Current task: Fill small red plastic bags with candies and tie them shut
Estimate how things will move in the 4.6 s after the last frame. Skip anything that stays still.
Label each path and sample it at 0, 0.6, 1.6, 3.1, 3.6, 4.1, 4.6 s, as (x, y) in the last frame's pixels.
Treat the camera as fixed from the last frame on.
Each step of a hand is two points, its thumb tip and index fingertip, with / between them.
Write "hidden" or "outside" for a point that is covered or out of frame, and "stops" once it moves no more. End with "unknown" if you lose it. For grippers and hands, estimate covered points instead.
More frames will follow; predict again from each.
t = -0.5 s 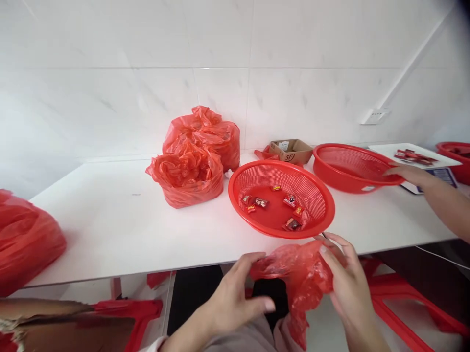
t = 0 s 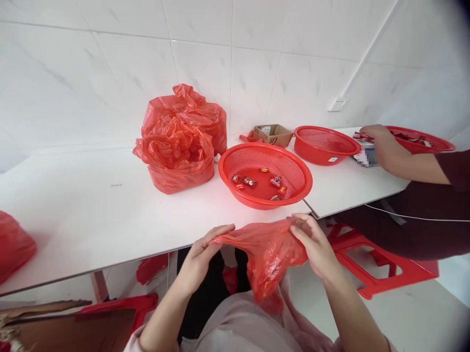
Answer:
small red plastic bag: (268, 254) (205, 268) (197, 221) (216, 221) (223, 214) (208, 220) (210, 216)
bunch of mixed wrapped candies: (243, 182) (243, 182) (243, 182) (240, 179) (239, 169) (219, 210) (216, 205)
left hand: (223, 238)/(232, 229) (196, 232)/(203, 218) (157, 219)/(142, 199) (185, 212)/(193, 207) (194, 198)/(196, 194) (168, 220)/(178, 217) (178, 215)/(182, 194)
right hand: (293, 223)/(293, 216) (230, 271)/(218, 264) (237, 217)/(238, 211) (240, 186)/(236, 183) (231, 168)/(231, 174) (218, 214)/(218, 213) (215, 217)/(205, 199)

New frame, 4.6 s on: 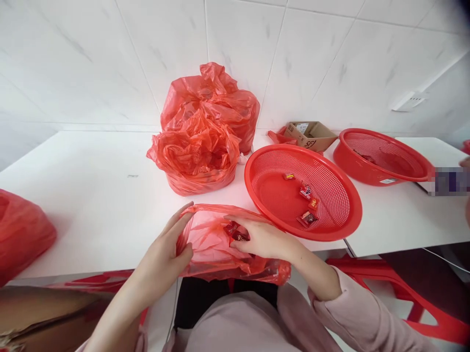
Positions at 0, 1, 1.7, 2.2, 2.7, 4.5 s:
small red plastic bag: (228, 244) (240, 247) (239, 244) (234, 243) stops
bunch of mixed wrapped candies: (236, 233) hidden (234, 241) (230, 243) (225, 242) (219, 246)
dark red candy packet: (307, 219) (244, 241) (225, 235) (223, 238) (214, 239) hidden
red and yellow wrapped candies: (308, 197) (308, 197) (301, 185) (236, 222) (226, 228) hidden
left hand: (191, 242)/(198, 210) (216, 230)/(217, 202) (213, 221)/(208, 197) (211, 223)/(207, 197) (204, 224)/(201, 198) (151, 231)/(153, 205)
right hand: (234, 246)/(223, 217) (249, 225)/(254, 218) (300, 193)/(292, 185) (238, 232)/(228, 227) (277, 176)/(273, 167) (309, 143)/(301, 143)

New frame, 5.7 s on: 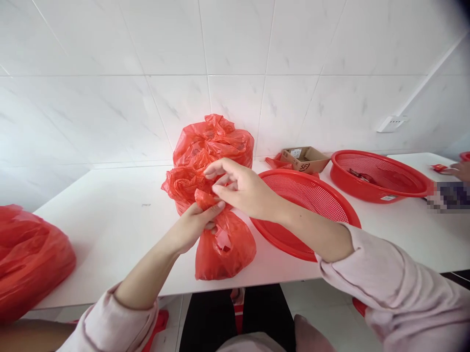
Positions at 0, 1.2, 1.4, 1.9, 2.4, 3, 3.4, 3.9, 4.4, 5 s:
small red plastic bag: (224, 244) (230, 244) (231, 237) (228, 247) (222, 252) (220, 259) (222, 260) (222, 261) (224, 261) (223, 257)
left hand: (226, 202)/(226, 213) (218, 218)/(227, 212) (190, 227)/(193, 232) (212, 214)/(223, 215) (215, 230)/(223, 220) (214, 238)/(220, 228) (216, 241)/(223, 229) (217, 243)/(224, 234) (222, 246)/(221, 230) (232, 259)/(206, 216)
right hand: (217, 190)/(206, 179) (234, 215)/(235, 224) (258, 206)/(262, 213) (225, 195)/(228, 204) (229, 251)/(230, 248) (230, 254)/(220, 232) (232, 254)/(224, 238) (233, 255)/(225, 249) (225, 254)/(221, 240) (214, 224)/(206, 230)

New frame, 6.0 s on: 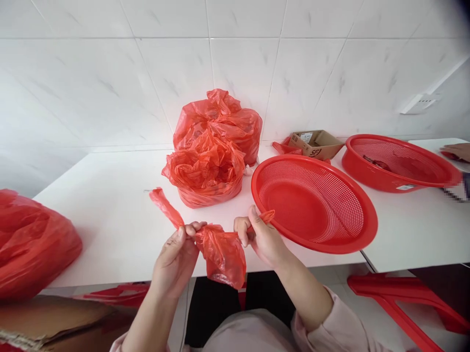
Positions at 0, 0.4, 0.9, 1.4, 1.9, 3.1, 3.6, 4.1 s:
small red plastic bag: (222, 256) (240, 276) (238, 290) (235, 231) (232, 258) (217, 298) (228, 285) (228, 273)
left hand: (184, 227)/(191, 235) (231, 244)/(232, 256) (243, 239)/(239, 257) (223, 231)/(227, 226) (229, 239)/(224, 239) (231, 264)/(234, 261) (230, 250)/(228, 248) (207, 249)/(210, 252)
right hand: (254, 205)/(247, 246) (202, 221)/(189, 207) (212, 200)/(215, 211) (239, 228)/(248, 234) (234, 241)/(227, 238) (234, 270)/(239, 270) (240, 251)/(238, 244) (245, 271)/(241, 266)

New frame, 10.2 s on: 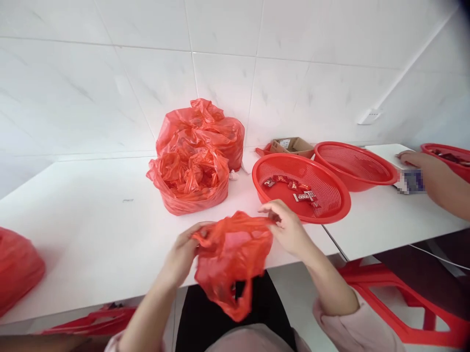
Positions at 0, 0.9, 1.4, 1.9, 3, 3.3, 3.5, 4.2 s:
small red plastic bag: (231, 259) (242, 242) (238, 235) (248, 256) (252, 243) (252, 244) (253, 245) (246, 248)
bunch of red and white candy packets: (305, 197) (305, 197) (305, 197) (305, 197) (302, 192) (298, 210) (293, 193) (248, 234)
left hand: (209, 236)/(217, 224) (187, 233)/(189, 237) (202, 233)/(210, 223) (216, 236)/(211, 225) (215, 226)/(210, 215) stops
right hand: (267, 222)/(258, 214) (281, 252)/(257, 233) (280, 250)/(258, 237) (291, 216)/(284, 207) (303, 199)/(302, 192) (306, 218)/(300, 209) (290, 203)/(291, 196) (247, 245)/(245, 234)

